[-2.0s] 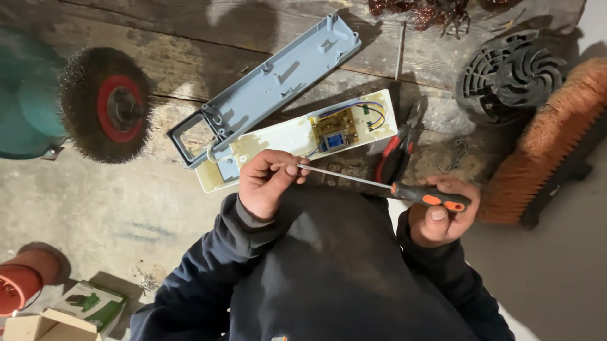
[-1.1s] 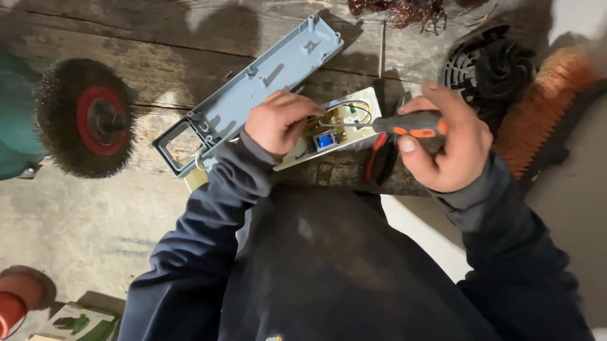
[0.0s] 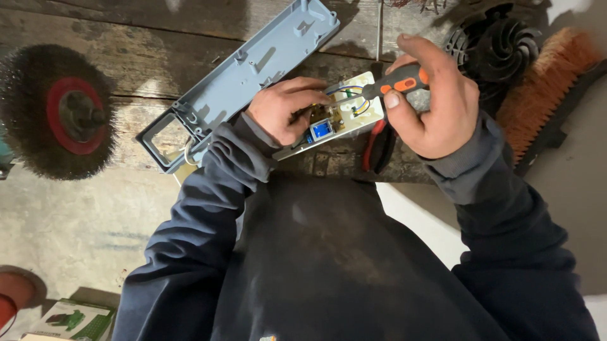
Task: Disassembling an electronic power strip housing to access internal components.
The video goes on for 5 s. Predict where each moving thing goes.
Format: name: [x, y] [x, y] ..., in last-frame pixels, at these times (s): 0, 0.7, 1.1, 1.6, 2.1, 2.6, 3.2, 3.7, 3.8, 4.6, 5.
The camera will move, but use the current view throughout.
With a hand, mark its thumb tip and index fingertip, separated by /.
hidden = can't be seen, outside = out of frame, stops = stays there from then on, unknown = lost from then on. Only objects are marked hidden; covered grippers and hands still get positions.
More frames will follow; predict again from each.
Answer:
screwdriver with black and orange handle: [383, 87] [386, 85] [387, 84] [387, 84] [388, 84] [387, 85] [383, 101] [372, 96] [378, 97] [358, 99] [360, 94]
left hand: [301, 117]/[328, 101] [300, 120]/[328, 105] [301, 119]/[326, 104] [300, 119]/[329, 101] [301, 120]/[327, 103] [302, 120]/[328, 103] [305, 118]/[328, 104] [333, 113]/[336, 104] [335, 111]/[338, 104] stops
right hand: [392, 91]/[412, 45] [398, 84]/[417, 41] [400, 81]/[422, 39] [404, 81]/[424, 41] [404, 80]/[424, 38] [400, 81]/[423, 40] [391, 105]/[415, 67] [370, 108]/[397, 74] [369, 114]/[400, 76] [381, 112]/[363, 84] [383, 110]/[374, 78]

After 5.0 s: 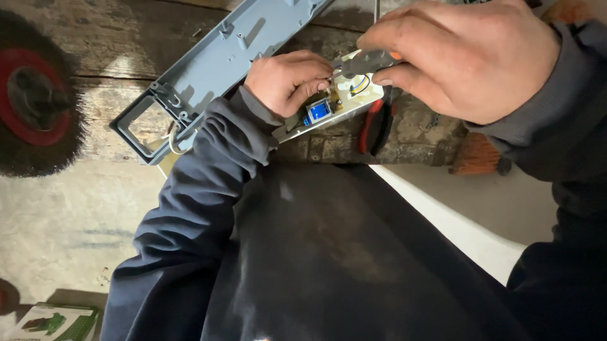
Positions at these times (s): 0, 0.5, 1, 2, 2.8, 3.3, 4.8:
screwdriver with black and orange handle: [360, 64] [363, 61] [363, 76] [368, 84] [357, 81] [363, 80] [355, 76]
right hand: [386, 83]/[378, 45] [371, 89]/[412, 29] [393, 100]/[438, 55] [393, 119]/[423, 65] [390, 101]/[439, 68] [385, 106]/[422, 43] [395, 91]/[378, 56]

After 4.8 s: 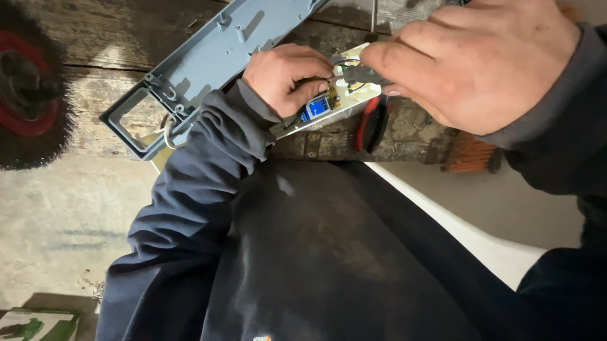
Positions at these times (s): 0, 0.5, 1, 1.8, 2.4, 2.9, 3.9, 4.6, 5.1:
screwdriver with black and orange handle: [358, 73] [357, 68] [399, 110] [446, 155] [442, 130] [388, 146] [365, 196] [370, 191] [384, 192]
left hand: [324, 87]/[329, 77] [324, 87]/[328, 75] [275, 169]/[288, 145] [273, 142]/[276, 124] [285, 171]/[285, 168] [268, 154]/[272, 148] [254, 157]/[261, 148] [268, 161]/[276, 155] [270, 157]/[277, 150]
right hand: [398, 89]/[382, 53] [377, 87]/[420, 59] unknown

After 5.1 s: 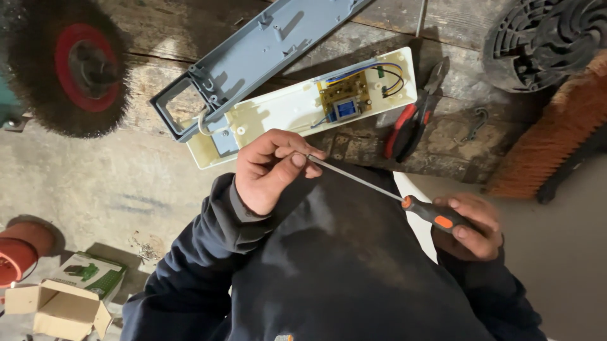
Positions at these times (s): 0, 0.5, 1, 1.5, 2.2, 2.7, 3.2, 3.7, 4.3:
screwdriver with black and orange handle: [408, 204] [456, 201] [473, 167] [447, 137] [440, 127] [438, 126] [429, 126] [425, 132] [421, 120]
small metal screw: [307, 156] [337, 146] [374, 135] hidden hidden hidden hidden hidden hidden
left hand: [297, 157]/[305, 150] [292, 136]/[299, 115] [362, 120]/[390, 116] [379, 125]/[392, 121] [379, 125]/[393, 118] [379, 126]/[392, 118] [380, 130]/[390, 120] [379, 133]/[385, 123] [379, 125]/[395, 116]
right hand: [436, 210]/[457, 226] [494, 226]/[529, 231] [527, 193]/[544, 182] [480, 159]/[473, 147] [481, 138]/[466, 117] [478, 140]/[460, 116] [466, 145]/[450, 119] [434, 172]/[473, 118] [442, 139]/[441, 105]

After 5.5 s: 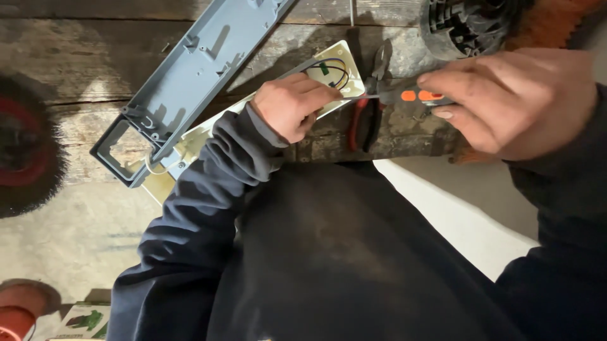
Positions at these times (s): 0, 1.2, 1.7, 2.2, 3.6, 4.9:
screwdriver with black and orange handle: [396, 96] [420, 116] [420, 118] [428, 117] [447, 108] [402, 105]
left hand: [308, 111]/[336, 96] [319, 120]/[339, 99] [328, 120]/[331, 109] [331, 119]/[331, 109] [332, 119]/[335, 106] [315, 110]/[340, 100]
right hand: [440, 111]/[435, 78] [470, 125]/[476, 105] [469, 133]/[479, 109] [481, 122]/[487, 111] [509, 111]/[525, 89] [462, 112]/[445, 88]

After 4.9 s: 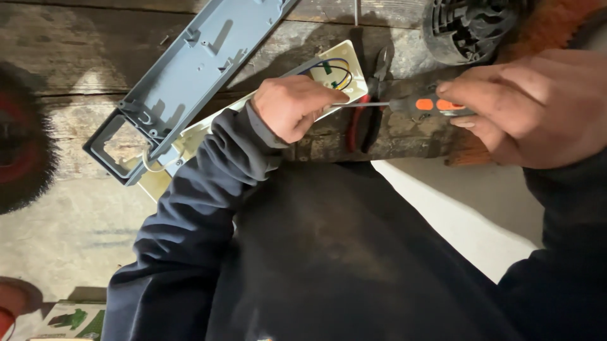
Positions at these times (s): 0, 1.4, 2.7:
screwdriver with black and orange handle: [406, 104] [381, 105] [377, 108]
right hand: [465, 113]/[450, 88] [419, 110]/[411, 89] [396, 139]/[437, 92]

